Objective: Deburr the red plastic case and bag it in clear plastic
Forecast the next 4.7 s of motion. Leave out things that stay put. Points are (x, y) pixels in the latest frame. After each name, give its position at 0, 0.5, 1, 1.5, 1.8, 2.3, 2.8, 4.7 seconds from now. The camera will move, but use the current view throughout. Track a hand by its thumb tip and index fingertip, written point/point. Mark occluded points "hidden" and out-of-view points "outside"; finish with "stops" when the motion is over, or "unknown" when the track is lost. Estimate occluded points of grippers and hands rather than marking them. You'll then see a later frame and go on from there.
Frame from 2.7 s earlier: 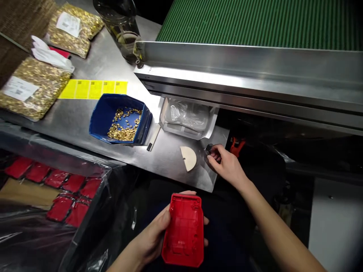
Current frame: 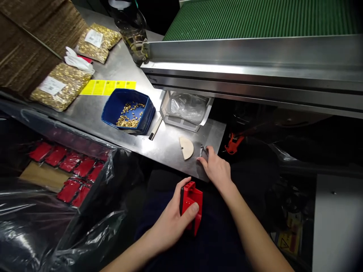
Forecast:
red plastic case with black trim: (192, 207) (191, 196) (196, 200) (200, 199) (200, 201) (196, 205) (195, 206) (203, 196)
left hand: (196, 203)/(190, 179) (190, 183)/(190, 173) (190, 173)/(198, 174) (195, 180)/(198, 171) (199, 200)/(203, 182) (189, 183)/(201, 189) (193, 198)/(194, 179) (207, 218)/(202, 176)
right hand: (199, 157)/(207, 150) (195, 217)/(193, 220) (198, 220)/(199, 224) (201, 211)/(200, 214) (201, 211)/(199, 215) (195, 213)/(192, 215) (195, 216)/(193, 219) (217, 196)/(204, 203)

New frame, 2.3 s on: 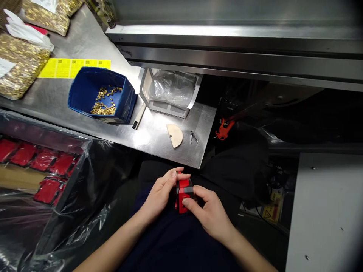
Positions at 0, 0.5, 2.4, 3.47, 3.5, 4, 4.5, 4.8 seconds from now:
red plastic case with black trim: (184, 193) (184, 194) (191, 184) (193, 182) (192, 182) (162, 187) (149, 201) (150, 199)
cream half-round rubber pad: (175, 135) (175, 135) (175, 135) (175, 135) (175, 135) (175, 135) (172, 133) (175, 154)
left hand: (177, 172)/(190, 176) (182, 187)/(182, 167) (195, 205)/(191, 164) (182, 173)/(188, 163) (181, 172)/(187, 162) (146, 161)/(165, 155) (137, 178)/(154, 178) (140, 175)/(156, 176)
right hand: (184, 201)/(181, 203) (184, 204)/(182, 207) (205, 182)/(192, 191) (199, 185)/(192, 197) (200, 184)/(193, 198) (175, 182)/(176, 201) (169, 138)/(177, 128) (173, 157)/(173, 151)

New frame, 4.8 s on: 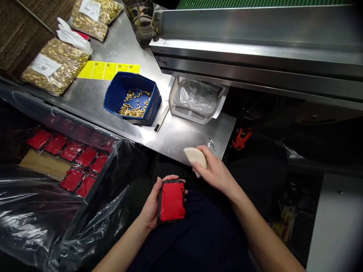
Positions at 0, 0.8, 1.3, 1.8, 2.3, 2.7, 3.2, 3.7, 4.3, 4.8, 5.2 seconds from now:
red plastic case with black trim: (171, 201) (179, 220) (184, 226) (186, 226) (185, 224) (184, 224) (183, 224) (182, 224) (184, 225) (183, 224) (172, 202)
cream half-round rubber pad: (196, 159) (200, 233) (189, 233) (190, 232) (195, 224) (197, 232) (197, 225) (199, 219) (198, 228) (198, 216) (205, 169)
left hand: (163, 176)/(177, 179) (179, 186)/(192, 191) (186, 190)/(197, 203) (188, 190)/(197, 205) (189, 189)/(197, 205) (194, 189)/(200, 201) (192, 189)/(200, 202) (189, 187)/(198, 201) (190, 188)/(198, 202) (192, 187)/(198, 201) (173, 174)/(181, 178)
right hand: (195, 162)/(194, 156) (205, 240)/(204, 233) (199, 243)/(201, 244) (199, 239)/(202, 241) (199, 228)/(204, 234) (202, 239)/(206, 244) (199, 229)/(204, 234) (202, 227)/(204, 231) (198, 229)/(205, 234) (196, 227)/(205, 229) (197, 162)/(199, 166)

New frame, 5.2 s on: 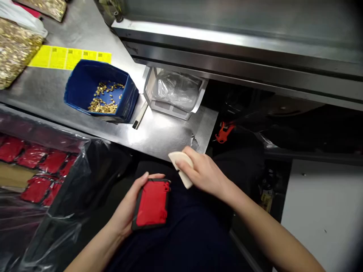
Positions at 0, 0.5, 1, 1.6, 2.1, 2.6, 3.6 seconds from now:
red plastic case with black trim: (151, 204) (140, 189) (150, 193) (152, 192) (152, 193) (153, 186) (155, 143)
cream half-round rubber pad: (182, 167) (173, 142) stops
orange air blow gun: (225, 133) (223, 132) (229, 159) (187, 200) (196, 183) (220, 135) (225, 127)
left hand: (151, 175)/(162, 177) (129, 170)/(147, 168) (139, 184)/(150, 173) (156, 202)/(155, 173) (153, 202)/(156, 171) (145, 179)/(149, 163) (152, 133)/(153, 134)
right hand: (174, 160)/(178, 164) (229, 136)/(221, 128) (234, 158)/(225, 153) (201, 200)/(203, 198) (208, 189)/(211, 187) (225, 133)/(219, 130) (172, 106)/(171, 99)

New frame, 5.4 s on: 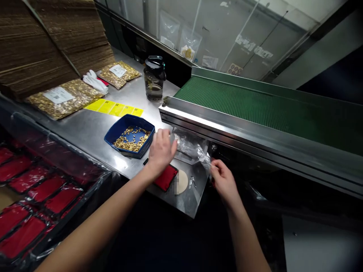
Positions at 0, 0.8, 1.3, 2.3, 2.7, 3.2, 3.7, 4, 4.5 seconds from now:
red plastic case with black trim: (164, 176) (164, 176) (164, 176) (164, 176) (166, 174) (161, 211) (178, 221) (177, 229) (173, 218)
small clear plastic bag: (203, 157) (210, 165) (226, 200) (149, 227) (137, 219) (146, 227) (167, 208) (171, 218) (175, 217)
left hand: (175, 141)/(171, 134) (195, 167)/(191, 163) (217, 207)/(212, 210) (142, 233)/(128, 251) (128, 221)/(115, 245) (141, 214)/(132, 236) (157, 217)/(151, 229) (167, 228)/(166, 235) (180, 236)/(176, 250)
right hand: (213, 166)/(211, 170) (216, 175)/(213, 177) (217, 203)/(214, 206) (156, 232)/(158, 214) (162, 182)/(159, 184) (166, 227)/(165, 229) (180, 231)/(183, 239) (178, 237)/(180, 243) (180, 229)/(177, 236)

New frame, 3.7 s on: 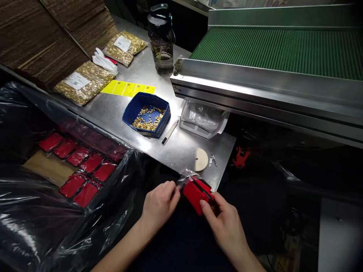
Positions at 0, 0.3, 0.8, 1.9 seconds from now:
red plastic case with black trim: (198, 193) (198, 200) (193, 191) (190, 199)
small clear plastic bag: (186, 181) (191, 190) (194, 190) (189, 199)
left hand: (178, 189)/(173, 198) (187, 199)/(187, 203) (201, 207)/(198, 217) (188, 201)/(194, 213)
right hand: (201, 202)/(203, 209) (198, 206)/(200, 211) (200, 201)/(198, 206) (194, 202)/(185, 206)

